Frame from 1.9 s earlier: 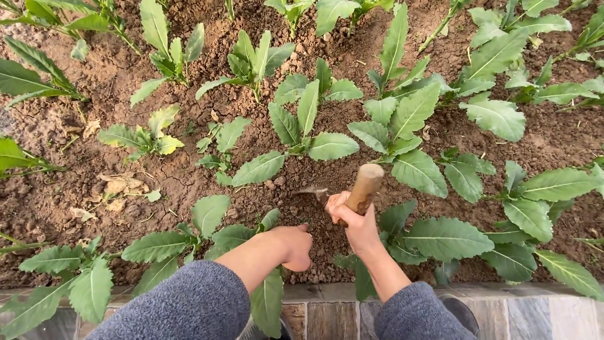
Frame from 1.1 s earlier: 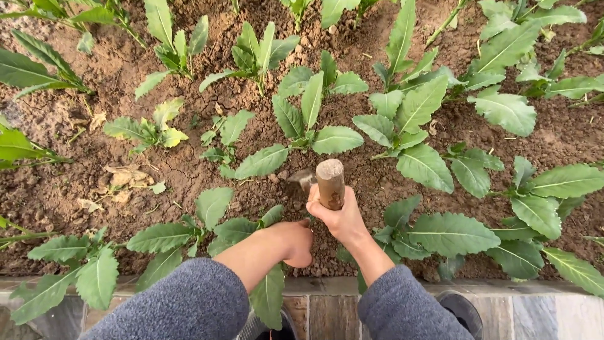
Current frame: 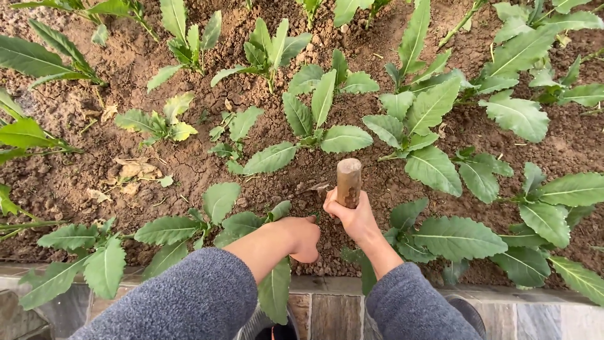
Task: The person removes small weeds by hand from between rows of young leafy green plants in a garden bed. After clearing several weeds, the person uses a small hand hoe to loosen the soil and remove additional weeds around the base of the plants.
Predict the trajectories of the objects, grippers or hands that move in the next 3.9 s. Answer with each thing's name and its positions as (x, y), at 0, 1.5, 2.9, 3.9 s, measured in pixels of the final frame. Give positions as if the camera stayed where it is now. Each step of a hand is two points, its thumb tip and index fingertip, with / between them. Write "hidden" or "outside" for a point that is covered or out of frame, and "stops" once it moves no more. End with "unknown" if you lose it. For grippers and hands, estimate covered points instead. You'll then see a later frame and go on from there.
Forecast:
small hand hoe with wooden handle: (344, 193) (353, 182) (362, 180) (336, 192)
left hand: (313, 254)/(295, 259) (322, 254)/(306, 255) (320, 248)/(305, 249) (317, 251)/(303, 254)
right hand: (328, 207)/(338, 216) (330, 192)/(340, 203) (333, 190)/(340, 201) (318, 203)/(329, 210)

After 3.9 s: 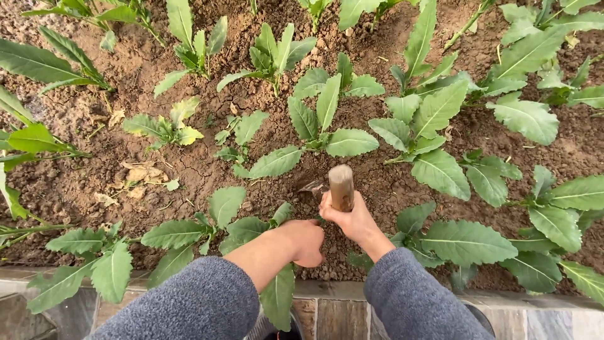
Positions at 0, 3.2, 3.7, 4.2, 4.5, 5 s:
small hand hoe with wooden handle: (339, 196) (374, 190) (357, 197) (377, 183) (411, 189) (393, 198)
right hand: (320, 208)/(331, 215) (360, 211)/(370, 216) (348, 213)/(364, 217) (360, 199)/(371, 203) (381, 194)/(388, 207) (368, 203)/(375, 214)

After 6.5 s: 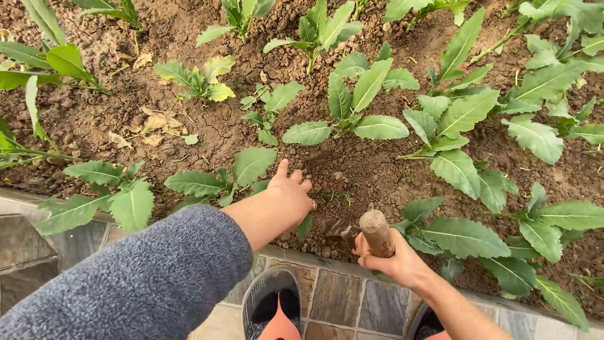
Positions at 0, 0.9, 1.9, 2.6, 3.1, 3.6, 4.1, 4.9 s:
small hand hoe with wooden handle: (372, 240) (355, 255) (346, 252) (359, 246) (328, 252) (340, 242) (351, 240) (345, 235)
left hand: (287, 231)/(314, 206) (287, 217)/(310, 202) (283, 211)/(303, 200) (286, 211)/(305, 196) (286, 209)/(303, 198) (286, 208)/(301, 197) (289, 201)/(301, 197) (292, 200)/(302, 197)
right hand: (359, 264)/(368, 264) (343, 271)/(349, 266) (325, 270)/(333, 270) (343, 269)/(344, 260) (314, 269)/(320, 264) (319, 264)/(329, 264) (325, 260)/(333, 261) (326, 255)/(332, 257)

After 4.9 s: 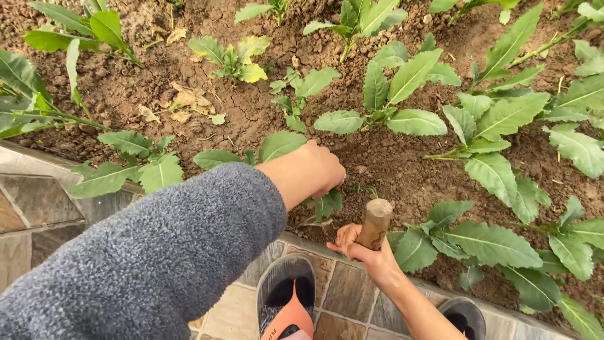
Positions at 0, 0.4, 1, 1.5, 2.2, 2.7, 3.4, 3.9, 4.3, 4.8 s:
small hand hoe with wooden handle: (367, 234) (365, 239) (361, 243) (349, 246) (396, 237) (399, 243) (385, 238) (374, 231) (371, 235) (394, 216)
left hand: (314, 193)/(324, 191) (314, 194)/(328, 192) (314, 194)/(324, 193) (311, 192)/(324, 192) (308, 202)/(337, 209) (323, 220)/(335, 210) (299, 222)/(317, 206) stops
right hand: (346, 252)/(352, 255) (342, 255)/(351, 259) (337, 257)/(345, 259) (330, 261)/(339, 262) (375, 256)/(386, 259) (371, 247)/(379, 252) (360, 246)/(370, 252) (350, 242)/(360, 248) (348, 247)/(358, 250) (369, 240)/(381, 244)

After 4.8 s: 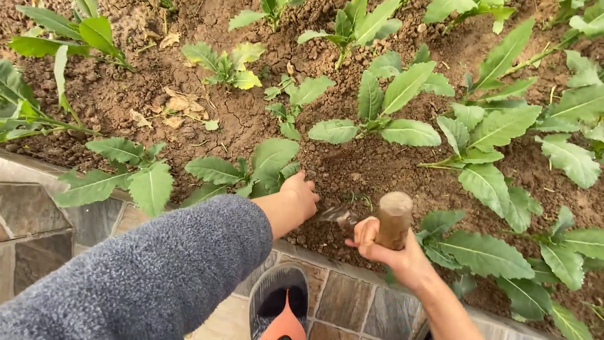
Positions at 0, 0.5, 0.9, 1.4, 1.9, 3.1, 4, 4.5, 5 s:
small hand hoe with wooden handle: (385, 229) (346, 182) (344, 184) (344, 197) (427, 247) (410, 244) (427, 252) (419, 239) (455, 227)
left hand: (293, 229)/(311, 215) (290, 217)/(309, 214) (287, 219)/(307, 216) (288, 219)/(308, 216) (298, 232)/(311, 219) (301, 231)/(318, 220) (321, 216)/(324, 213) (345, 212)/(340, 198) (356, 220)/(366, 217)
right hand: (360, 253)/(372, 257) (332, 204)/(345, 208) (333, 212)/(343, 217) (334, 219)/(344, 223) (399, 253)/(407, 260) (391, 249)/(396, 255) (399, 254)/(408, 264) (395, 251)/(410, 256) (425, 228)/(439, 241)

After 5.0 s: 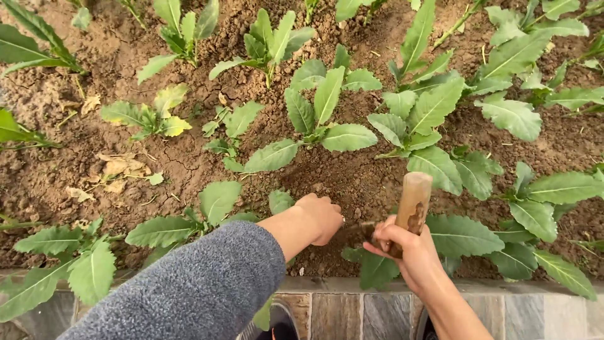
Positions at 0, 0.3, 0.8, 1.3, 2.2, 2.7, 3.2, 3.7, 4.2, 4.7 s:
small hand hoe with wooden handle: (404, 222) (391, 211) (416, 207) (365, 201) (454, 157) outside outside (371, 203) (383, 187) (381, 195)
left hand: (315, 235)/(327, 227) (298, 235)/(312, 227) (305, 250)/(316, 242) (311, 263)/(316, 250) (362, 227)/(352, 228) (405, 251)/(396, 253) (432, 213)/(412, 211) (437, 271)/(401, 236) (442, 276)/(406, 237) (433, 272)/(401, 232)
right hand: (376, 230)/(391, 240) (368, 218)/(378, 226) (391, 206)/(392, 219) (351, 204)/(356, 212) (416, 179)/(428, 190) outside outside (372, 233)/(383, 231) (381, 213)/(388, 211) (376, 218)/(385, 216)

